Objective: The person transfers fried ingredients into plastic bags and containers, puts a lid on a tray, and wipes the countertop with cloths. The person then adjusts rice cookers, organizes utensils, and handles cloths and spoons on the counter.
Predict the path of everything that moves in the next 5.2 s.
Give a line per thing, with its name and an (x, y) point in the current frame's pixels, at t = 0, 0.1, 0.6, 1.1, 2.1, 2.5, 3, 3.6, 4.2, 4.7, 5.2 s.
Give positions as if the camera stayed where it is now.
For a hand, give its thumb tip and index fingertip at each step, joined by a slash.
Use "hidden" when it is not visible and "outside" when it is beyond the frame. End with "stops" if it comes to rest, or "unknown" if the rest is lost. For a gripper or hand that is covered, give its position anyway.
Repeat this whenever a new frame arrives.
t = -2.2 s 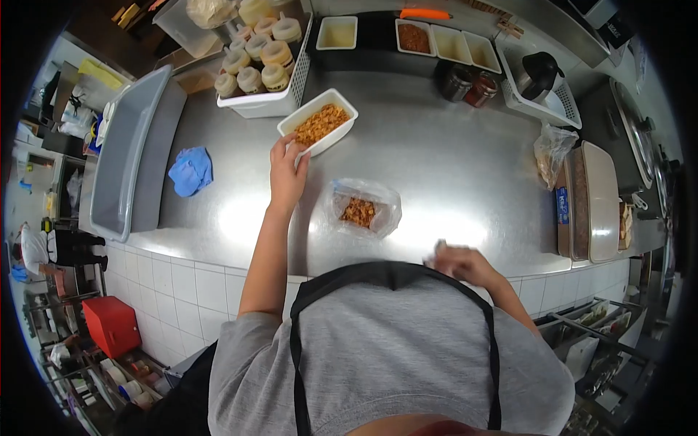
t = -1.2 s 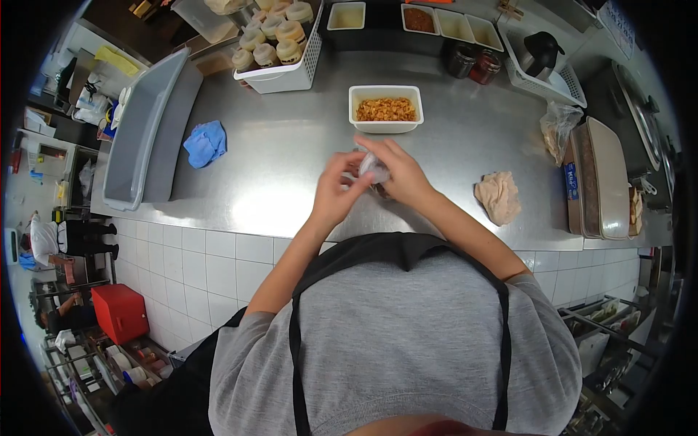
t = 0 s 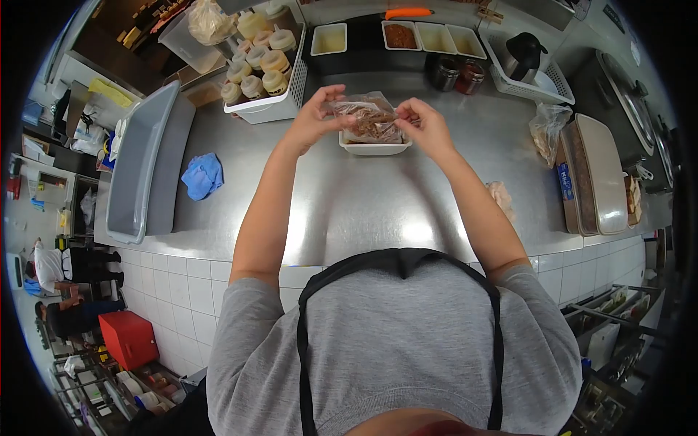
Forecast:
clear plastic bag: (368, 117) (370, 120) (371, 121) (370, 119) (360, 124) (358, 126) (355, 130) (360, 139) (363, 141) (363, 142) (367, 134)
left hand: (353, 117)/(346, 91) (343, 115)/(341, 99) (342, 111)/(343, 104) (337, 96)/(339, 90) (341, 125)/(340, 116) (343, 128)/(337, 108) (352, 146)/(349, 102) (350, 159)/(345, 103) (347, 144)/(352, 117) (360, 118)/(360, 99) (355, 100)/(354, 88)
right hand: (396, 123)/(401, 114) (398, 117)/(402, 109) (385, 126)/(397, 117) (385, 110)/(398, 107) (390, 131)/(396, 116) (379, 133)/(381, 120) (382, 126)/(387, 123) (386, 150)/(395, 143) (389, 142)/(376, 134) (393, 137)/(379, 133) (385, 136)/(383, 130)

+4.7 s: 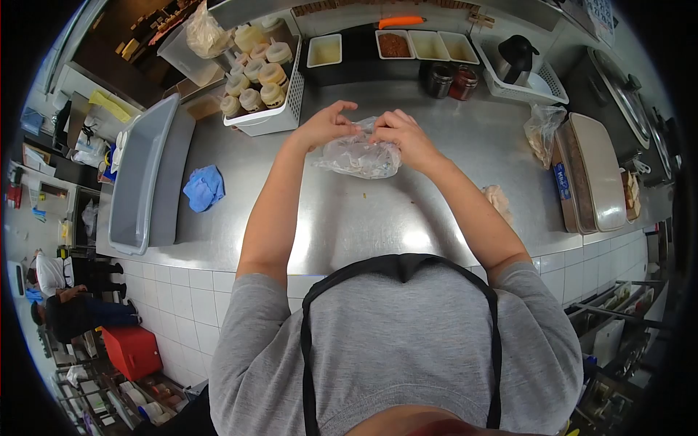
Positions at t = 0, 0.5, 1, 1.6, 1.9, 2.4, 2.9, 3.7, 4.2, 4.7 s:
white tub of fried bits: (366, 155) (366, 155) (366, 155) (371, 146) (371, 143) (370, 141) (370, 141) (370, 141) (370, 141) (365, 133)
clear plastic bag: (359, 153) (362, 145) (421, 95) (446, 130) (462, 131) (485, 121) (507, 128) stops
left hand: (356, 128)/(355, 109) (351, 111)/(350, 99) (341, 136)/(325, 113) (370, 160)/(363, 120) (365, 160)/(357, 118) (393, 135)/(383, 103) (338, 152)/(313, 144) (365, 197)/(363, 189) (357, 146)/(354, 138) (342, 173)/(332, 164)
right hand: (389, 146)/(375, 142) (381, 146)/(379, 139) (429, 106)/(420, 102) (472, 127)/(453, 135) (484, 140)/(488, 146) (507, 134)/(518, 142) (415, 122)/(417, 104) (413, 198)/(414, 194) (405, 138)/(401, 129) (390, 134)/(397, 139)

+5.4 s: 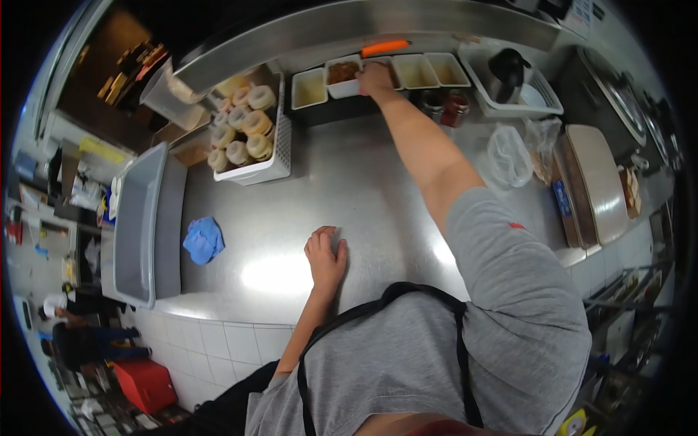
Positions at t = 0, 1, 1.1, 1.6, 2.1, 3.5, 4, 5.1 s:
clear plastic bag: (508, 157) (439, 197) (425, 204) (417, 207) (417, 214) (277, 254) (342, 218) (333, 127)
plastic bag with tan scraps: (542, 148) (542, 148) (542, 148) (526, 154) (412, 161) (289, 260) (354, 234) (358, 135)
beige cloth: (497, 240) (497, 240) (497, 240) (497, 240) (497, 240) (345, 219) (512, 242) (508, 239)
left hand: (343, 242)/(334, 230) (406, 215)/(391, 196) (416, 205)/(401, 190) (394, 193)/(401, 187) (410, 201)/(408, 179) (262, 278)/(238, 249) (314, 248)/(302, 213) (347, 183)/(316, 159)
right hand: (356, 72)/(362, 75) (439, 209)/(439, 200) (429, 226)/(429, 213) (520, 164)/(534, 154) (426, 186)/(424, 177) (353, 231)/(338, 228) (509, 267)/(503, 251) (593, 229)/(605, 227)

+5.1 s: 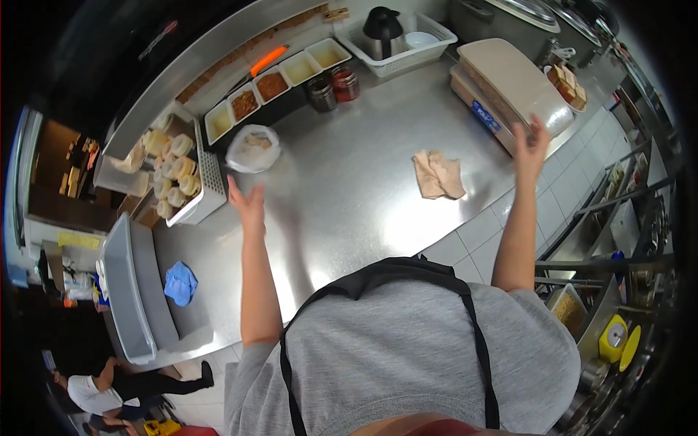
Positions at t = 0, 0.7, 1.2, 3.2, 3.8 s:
beige lidded container with blue label: (489, 111) (489, 111) (489, 111) (489, 111) (510, 109)
left hand: (261, 185)/(232, 177) (424, 169)/(391, 143) (491, 114)/(486, 120) unknown
right hand: (516, 124)/(531, 116) (551, 121)/(556, 124) (537, 148)/(562, 131) unknown

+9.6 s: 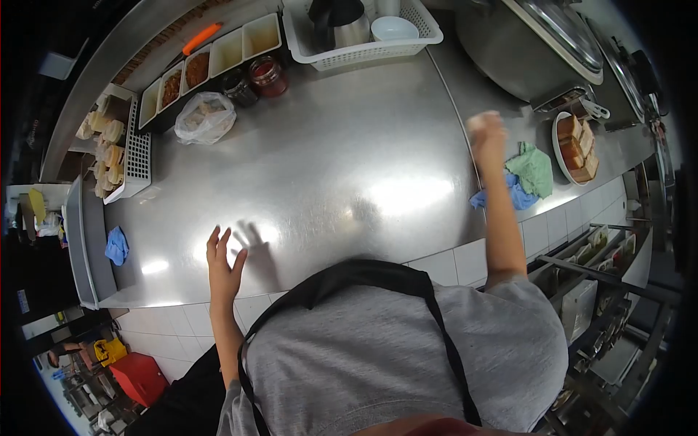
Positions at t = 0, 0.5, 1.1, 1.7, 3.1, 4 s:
beige cloth: (485, 128) (448, 59) (434, 66) (424, 70) (418, 115) (328, 112)
right hand: (477, 125)/(478, 118) (446, 39)/(450, 36) (420, 50)/(421, 43) (407, 57)/(420, 53) (421, 99)/(410, 99) (306, 121)/(303, 105)

